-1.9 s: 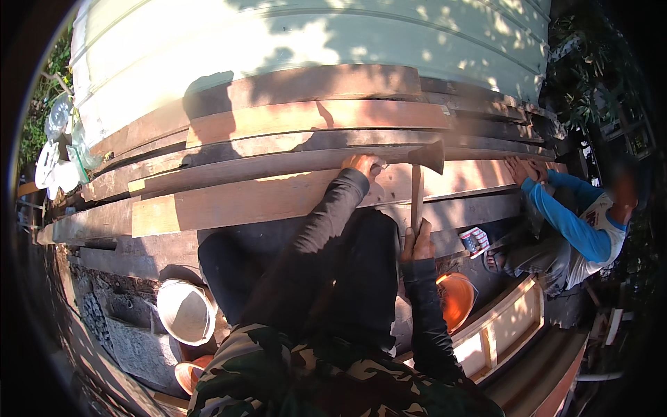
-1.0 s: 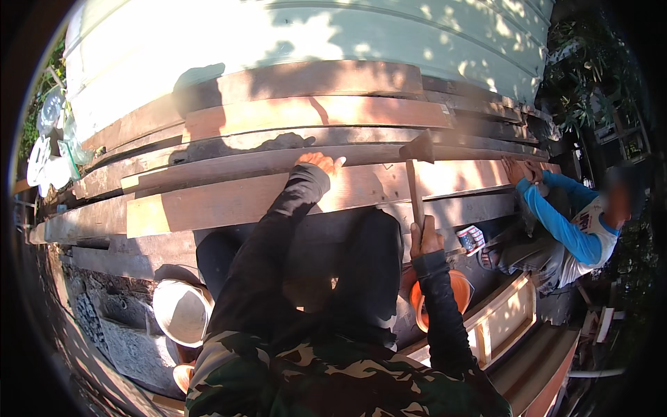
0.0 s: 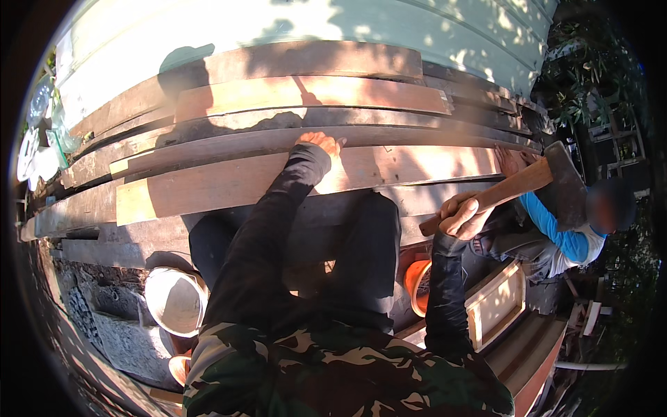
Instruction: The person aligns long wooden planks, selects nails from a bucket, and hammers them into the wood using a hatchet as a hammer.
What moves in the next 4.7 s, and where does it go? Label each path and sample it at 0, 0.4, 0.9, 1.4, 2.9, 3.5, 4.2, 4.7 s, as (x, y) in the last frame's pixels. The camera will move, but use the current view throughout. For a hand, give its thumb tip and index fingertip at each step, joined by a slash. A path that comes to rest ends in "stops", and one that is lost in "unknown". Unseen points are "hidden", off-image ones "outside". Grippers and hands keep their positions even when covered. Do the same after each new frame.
hatchet with wooden handle: (521, 182) (541, 181) (462, 172) (406, 172) hidden hidden hidden hidden
long reddish wooden plank: (339, 169) (338, 168) (345, 170) (342, 169) (376, 164) (403, 159) (398, 159) (392, 156)
left hand: (346, 141)/(328, 150) (342, 141)/(323, 150) (350, 141)/(331, 150) (349, 137)/(332, 145) (308, 193)/(307, 143) (317, 196)/(309, 141) (320, 191)/(314, 140) (318, 187)/(317, 139)
right hand: (460, 200)/(457, 201) (479, 195)/(477, 196) (429, 210)/(436, 210) (415, 214)/(425, 216) unknown

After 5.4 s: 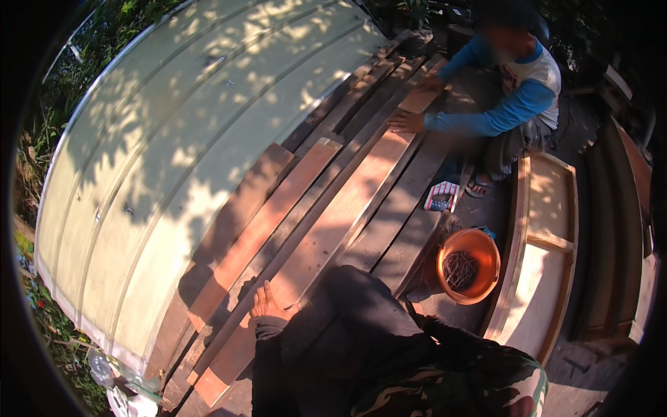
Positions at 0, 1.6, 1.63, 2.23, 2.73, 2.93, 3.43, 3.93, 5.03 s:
long reddish wooden plank: (318, 240) (330, 281) (332, 280) (337, 269) (333, 271) (317, 271) (299, 273) (300, 280) (300, 280)
left hand: (296, 306)/(264, 282) (283, 296)/(271, 293) (283, 296)/(272, 293) (278, 299)/(268, 301) (278, 292)/(269, 291) (274, 291)/(265, 289) (263, 304)/(257, 293) (338, 355)/(344, 351) (353, 347)/(358, 342)

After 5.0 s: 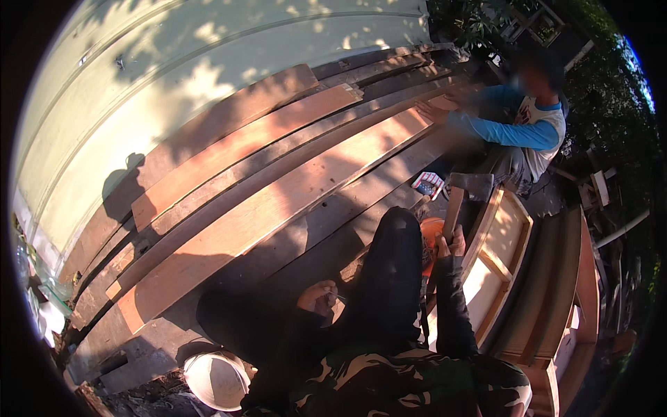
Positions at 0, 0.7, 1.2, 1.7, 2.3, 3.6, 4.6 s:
hatchet with wooden handle: (454, 206) (375, 157) (373, 154) (373, 158) (358, 177) (422, 181) (398, 129)
metal nail: hidden (381, 224) (390, 209) (377, 219) (350, 217) (359, 132) (359, 137)
left hand: (325, 289)/(332, 284) (367, 216)/(375, 218) (385, 197)/(390, 195) (370, 212)/(374, 207) (349, 213)/(349, 208) (363, 130)/(359, 129) (361, 135)/(359, 132)
right hand: (442, 231)/(447, 233) (392, 177)/(395, 171) (388, 172)/(391, 163) (380, 180)/(386, 174) (363, 217)/(367, 212) (421, 208)/(414, 203) (411, 165)/(416, 146)

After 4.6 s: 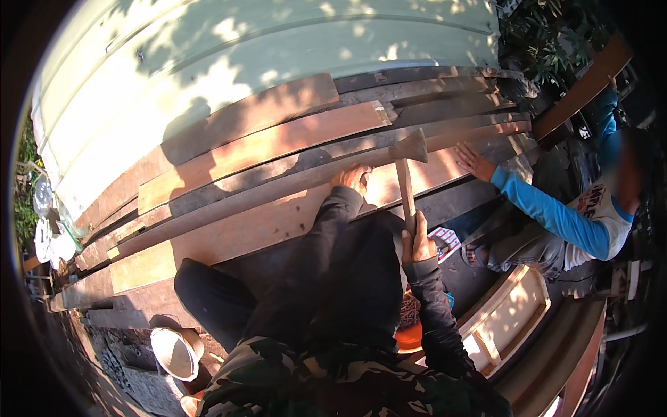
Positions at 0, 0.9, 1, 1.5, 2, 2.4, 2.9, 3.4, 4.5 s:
hatchet with wooden handle: (404, 182) (401, 198) (393, 205) (390, 196) (381, 194) (380, 199) (410, 194) (424, 167) (400, 206)
long reddish wooden plank: (297, 214) (297, 214) (288, 215) (291, 218) (283, 218) (282, 220) (293, 218) (285, 219) (276, 216)
left hand: (368, 174)/(368, 168) (350, 164)/(343, 158) (334, 170)/(321, 169) (335, 176)/(327, 181) (327, 174)/(318, 179) (329, 179)/(321, 184) (336, 170)/(328, 173) (333, 179)/(324, 185) (336, 173)/(324, 181)
right hand: (407, 232)/(422, 211) (403, 250)/(408, 241) (395, 253)/(401, 244) (397, 237)/(408, 230) (394, 236)/(402, 232) (390, 237)/(400, 233) (416, 234)/(426, 237) (419, 215)/(426, 223) (396, 247)/(408, 245)

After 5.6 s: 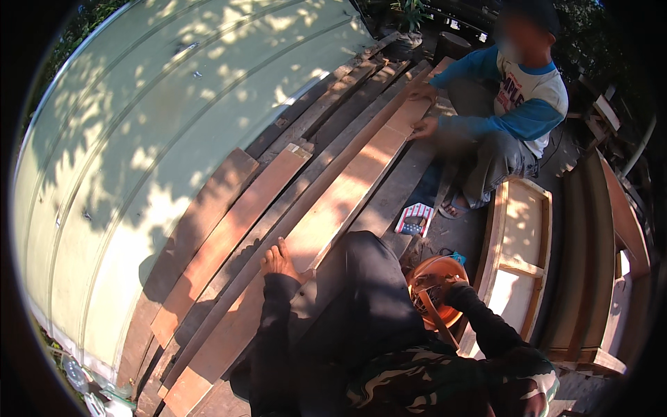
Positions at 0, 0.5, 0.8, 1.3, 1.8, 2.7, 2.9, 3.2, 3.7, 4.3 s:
long reddish wooden plank: (297, 250) (249, 307) (237, 327) (244, 318) (258, 302) (266, 286) (272, 283) (290, 281) (299, 302) (278, 282)
shorter reddish wooden plank: (396, 133) (396, 133) (396, 133) (396, 133) (396, 133) (369, 151) (372, 145) (371, 140) (349, 150) (346, 167)
left hand: (312, 274)/(278, 240) (304, 274)/(275, 239) (301, 239)/(290, 225) (294, 265)/(276, 245) (262, 321)/(238, 290) (239, 367)/(206, 333) (255, 355)/(217, 315) (254, 334)/(228, 303) (269, 338)/(226, 308) (340, 246)/(315, 224)
right hand: (435, 294)/(436, 286) (348, 229)/(327, 202) (341, 230)/(303, 204) (322, 241)/(288, 225) (295, 289)/(259, 271) (372, 219)/(341, 180) (377, 203)/(341, 176) (371, 195)/(340, 177) (353, 213)/(330, 197) (354, 212)/(334, 194)

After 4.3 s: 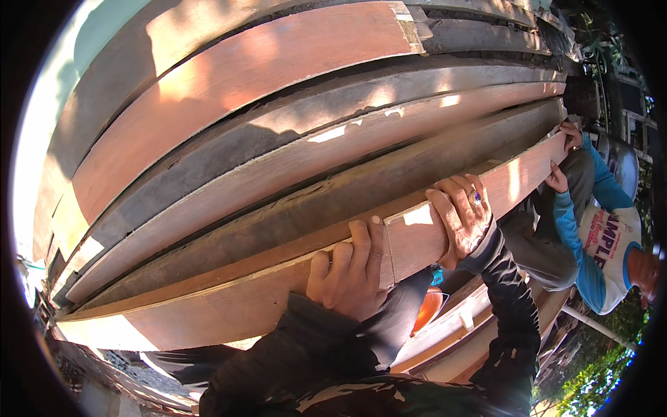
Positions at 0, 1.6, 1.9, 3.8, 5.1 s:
hatchet with wooden handle: hidden hidden hidden (355, 357) (392, 377)
long reddish wooden plank: (250, 305) (237, 308) (217, 311) (280, 289) (280, 289)
shorter reddish wooden plank: (500, 188) (505, 188) (512, 197) (508, 207) (508, 207)
left hand: (379, 278)/(371, 224) (385, 282)/(371, 223) (390, 280)/(381, 208) (366, 174)/(363, 165) (376, 172)/(369, 160)
right hand: (435, 240)/(438, 192) (444, 221)/(437, 192) (430, 261)/(436, 196) (341, 348)/(336, 340) (368, 353)/(366, 346)

